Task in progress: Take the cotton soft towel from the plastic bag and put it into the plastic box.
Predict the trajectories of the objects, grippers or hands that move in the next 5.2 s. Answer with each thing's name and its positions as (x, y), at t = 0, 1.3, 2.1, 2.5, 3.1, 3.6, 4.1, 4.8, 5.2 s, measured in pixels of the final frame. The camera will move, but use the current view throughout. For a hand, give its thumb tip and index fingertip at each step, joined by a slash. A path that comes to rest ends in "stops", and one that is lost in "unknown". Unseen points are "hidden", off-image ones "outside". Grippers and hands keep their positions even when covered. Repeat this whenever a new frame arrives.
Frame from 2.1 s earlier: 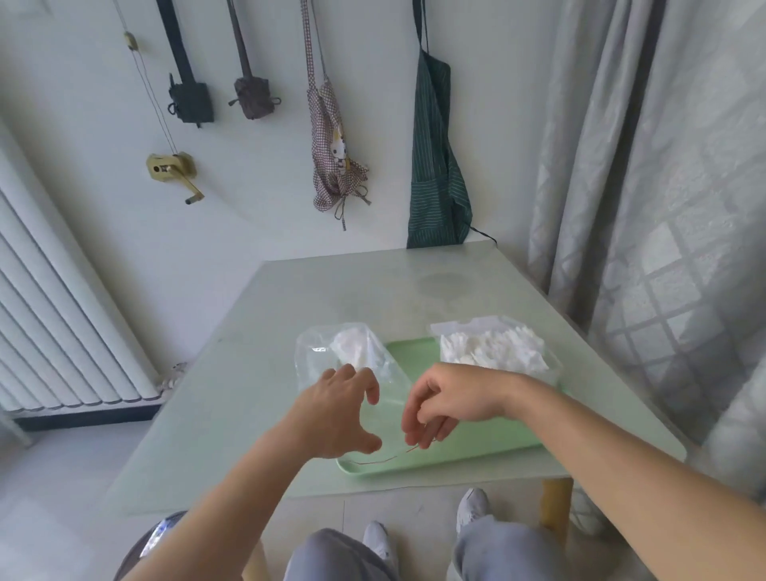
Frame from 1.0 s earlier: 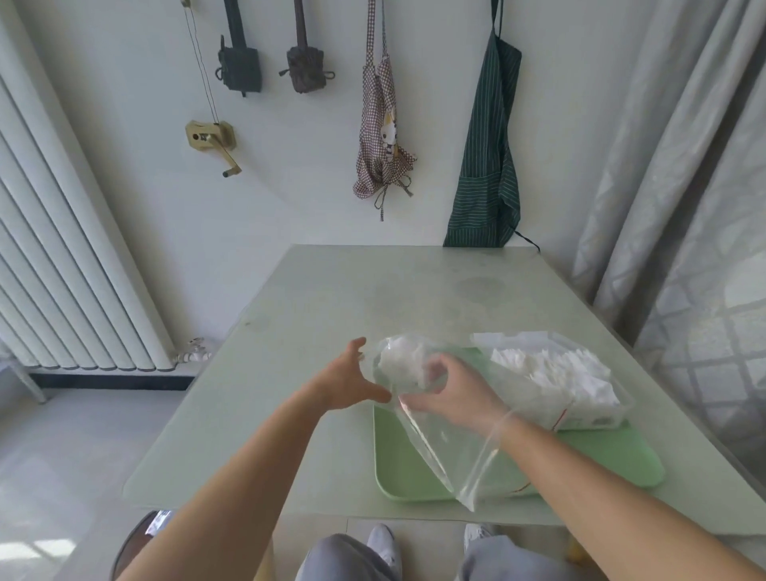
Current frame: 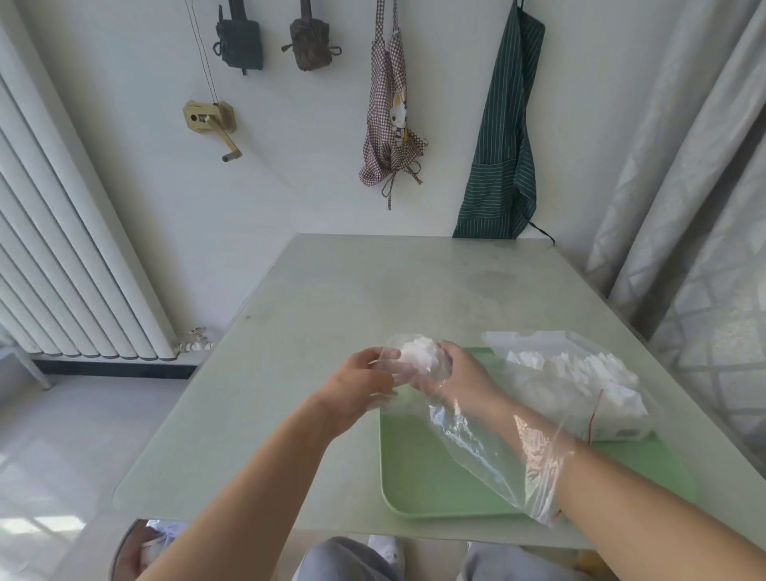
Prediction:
clear plastic zip bag: (491, 419) (479, 426) (454, 402) (424, 378) stops
white cotton towel wad: (423, 358) (445, 386) (596, 358) (608, 325) (682, 362) (680, 358) (658, 364) (635, 382) (602, 383)
left hand: (394, 386)/(399, 363) (433, 371)/(411, 353) (399, 342)/(395, 293) (637, 306)/(617, 336) (673, 356)/(652, 341) (655, 362)/(642, 359) (628, 441)/(632, 403) (606, 434)/(607, 403) (601, 437)/(604, 409)
right hand: (404, 379)/(434, 339) (453, 389)/(445, 369) (603, 341)/(605, 352) (621, 321)/(608, 313) (716, 320)/(650, 343) (694, 345)/(673, 348) (681, 353)/(661, 360) (631, 389)/(658, 380) (640, 384)/(641, 356)

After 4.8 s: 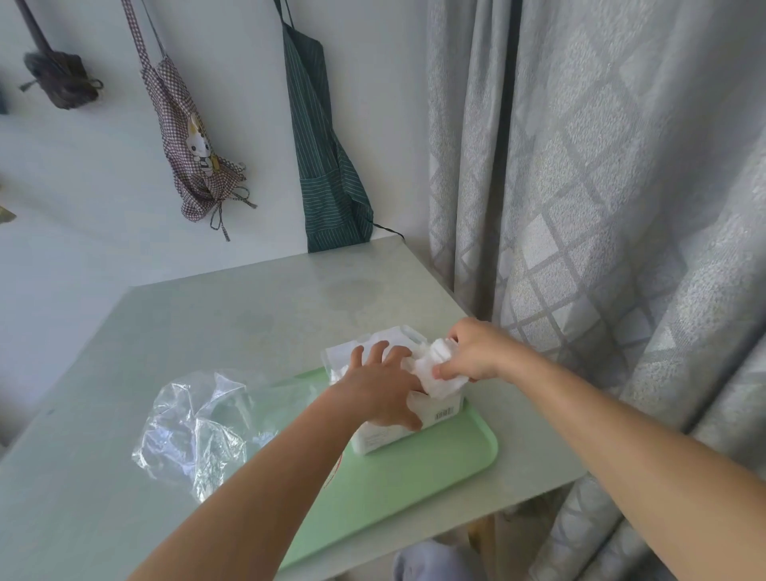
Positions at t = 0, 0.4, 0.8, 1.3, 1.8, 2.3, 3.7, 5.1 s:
white cotton towel wad: (439, 365) (416, 374) (415, 376) hidden hidden hidden hidden hidden
plastic box with hinged lid: (405, 410) (405, 410) (405, 410) (405, 410) (405, 410) (405, 410) (405, 410) (385, 413)
left hand: (420, 424)/(426, 391) (415, 429)/(422, 398) (416, 430)/(427, 395) (412, 406)/(417, 390) (387, 384)/(375, 375) (399, 400)/(390, 363) (329, 392)/(330, 378) (305, 385)/(321, 371)
right hand: (431, 376)/(453, 359) (440, 368)/(438, 340) (432, 382)/(429, 371) (427, 372)/(427, 357) (411, 376)/(402, 346) (399, 384)/(392, 353) (442, 366)/(443, 373) (440, 367)/(429, 352)

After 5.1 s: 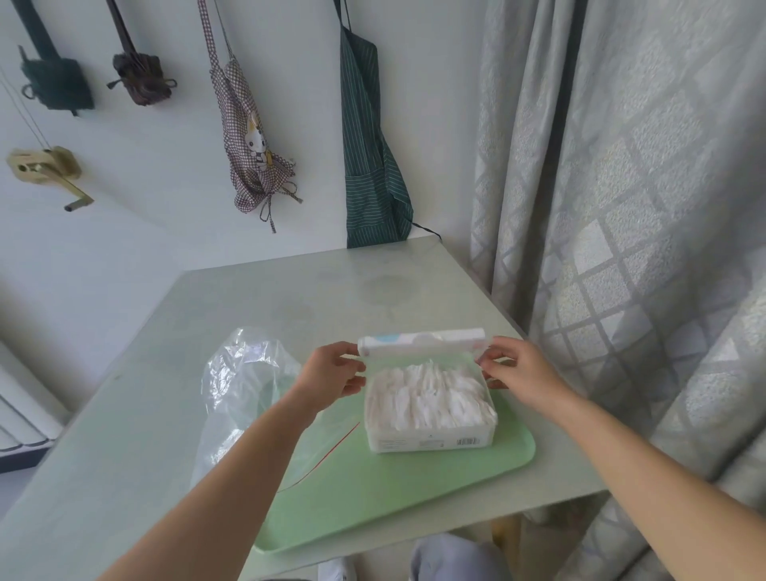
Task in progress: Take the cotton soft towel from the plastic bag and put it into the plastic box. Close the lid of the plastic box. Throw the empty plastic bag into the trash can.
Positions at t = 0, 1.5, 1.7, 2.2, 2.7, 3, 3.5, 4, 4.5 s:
clear plastic zip bag: (249, 401) (249, 401) (249, 401) (249, 401) (249, 401) (249, 401) (249, 401) (249, 413) (120, 434)
plastic box with hinged lid: (429, 401) (409, 386) (403, 388) (394, 387) (413, 382) stops
left hand: (350, 371)/(366, 359) (371, 396)/(366, 354) (320, 367)/(321, 343) (332, 387)/(342, 366) (364, 408)/(375, 377) (363, 408)/(378, 360) (354, 380)/(372, 353) (235, 425)/(203, 405) (67, 505)/(91, 510)
right hand: (480, 364)/(471, 349) (451, 396)/(450, 349) (423, 383)/(423, 341) (415, 361)/(406, 355) (448, 403)/(438, 358) (461, 395)/(446, 350) (453, 390)/(442, 349) (279, 397)/(309, 370) (172, 423)/(136, 411)

